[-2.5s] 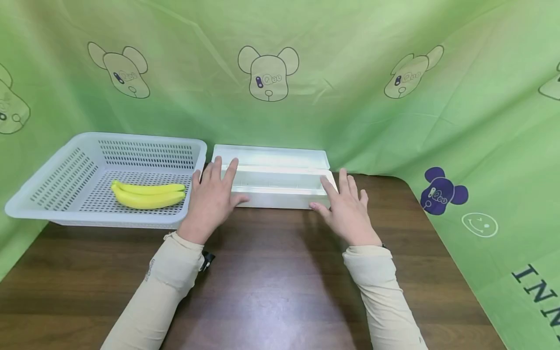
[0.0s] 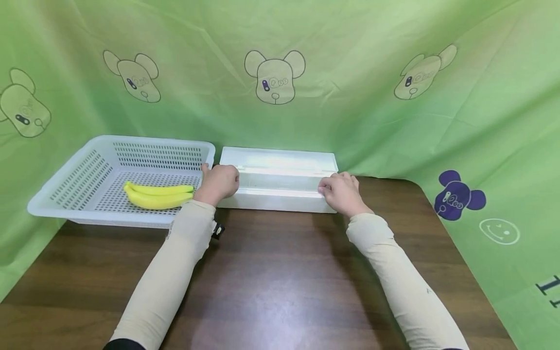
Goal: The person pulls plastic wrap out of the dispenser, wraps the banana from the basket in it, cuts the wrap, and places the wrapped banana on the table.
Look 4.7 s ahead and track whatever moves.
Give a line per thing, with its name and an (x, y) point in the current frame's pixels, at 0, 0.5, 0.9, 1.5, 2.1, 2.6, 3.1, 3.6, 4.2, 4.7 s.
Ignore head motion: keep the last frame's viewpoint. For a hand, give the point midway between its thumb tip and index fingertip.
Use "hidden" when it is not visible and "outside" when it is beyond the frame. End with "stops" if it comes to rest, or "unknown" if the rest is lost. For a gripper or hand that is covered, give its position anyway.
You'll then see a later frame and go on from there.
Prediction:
clear plastic wrap sheet: (278, 191) (279, 189) (280, 183) (279, 181) (280, 178) (280, 171) (281, 165) (282, 156) (283, 145) (283, 140)
left hand: (244, 183) (248, 178) (250, 175) (249, 178) (246, 171) (242, 163) (250, 149) (249, 136) (247, 114) (246, 102)
right hand: (334, 190) (334, 180) (334, 177) (339, 184) (339, 173) (342, 164) (346, 152) (352, 139) (359, 121) (363, 111)

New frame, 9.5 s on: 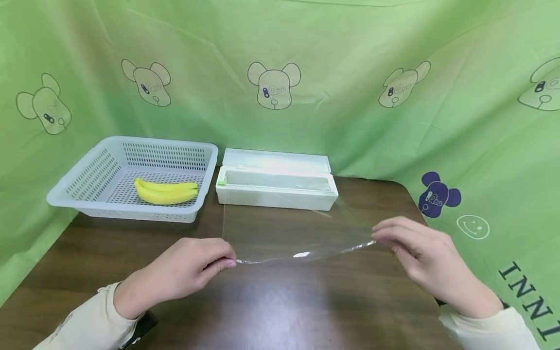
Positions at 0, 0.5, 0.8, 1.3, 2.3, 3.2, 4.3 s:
clear plastic wrap sheet: (289, 226) (280, 244) (275, 250) (273, 253) (274, 245) stops
left hand: (248, 267) (229, 282) (224, 286) (223, 290) (227, 277) (233, 278) (182, 183)
right hand: (392, 239) (367, 288) (350, 299) (341, 303) (336, 286) (330, 278) (351, 200)

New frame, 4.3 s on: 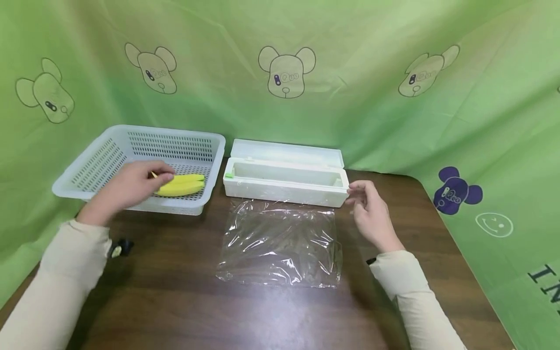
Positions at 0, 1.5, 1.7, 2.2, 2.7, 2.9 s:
yellow banana bunch: (178, 185) (177, 181) (176, 180) (177, 180) (180, 179) (183, 173)
left hand: (189, 175) (169, 166) (171, 163) (173, 160) (184, 160) (186, 155)
right hand: (366, 196) (351, 184) stops

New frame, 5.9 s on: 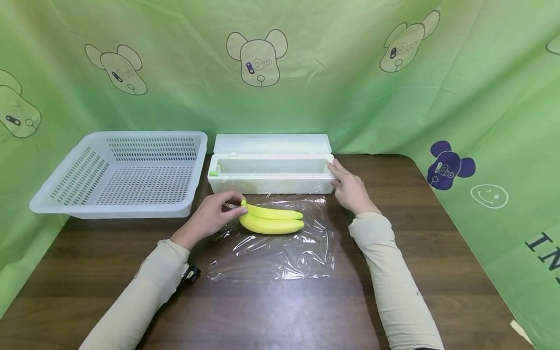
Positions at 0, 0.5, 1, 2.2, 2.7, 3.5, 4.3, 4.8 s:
yellow banana bunch: (270, 220) (269, 220) (268, 221) (270, 220) (270, 229) (268, 233) (271, 231) (269, 223)
clear plastic wrap sheet: (272, 240) (272, 240) (272, 240) (272, 239) (272, 241) (272, 227) (273, 221) (273, 214)
left hand: (261, 207) (250, 206) (259, 209) (232, 277) (227, 279) (224, 252) (235, 209) (245, 211)
right hand: (346, 171) (351, 167) (349, 218) (338, 272) (347, 276) (352, 251) (339, 224) (333, 228)

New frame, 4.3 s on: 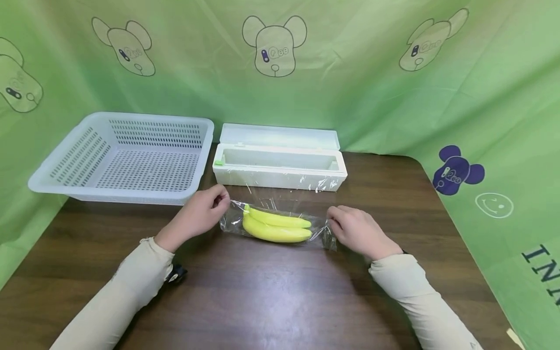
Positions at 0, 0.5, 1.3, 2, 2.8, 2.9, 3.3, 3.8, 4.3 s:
yellow banana bunch: (277, 227) (275, 219) (276, 220) (276, 221) (276, 212) (276, 211) (276, 204) (276, 198) (274, 193)
clear plastic wrap sheet: (278, 216) (277, 209) (278, 212) (282, 206) (280, 203) (280, 202) (278, 197) (277, 192) (273, 189)
left hand: (241, 202) (250, 205) (246, 188) (275, 205) (269, 197) (269, 196) (263, 192) (264, 185) (249, 176)
right hand: (346, 223) (339, 227) (347, 217) (312, 227) (311, 209) (311, 208) (311, 198) (311, 190) (323, 181)

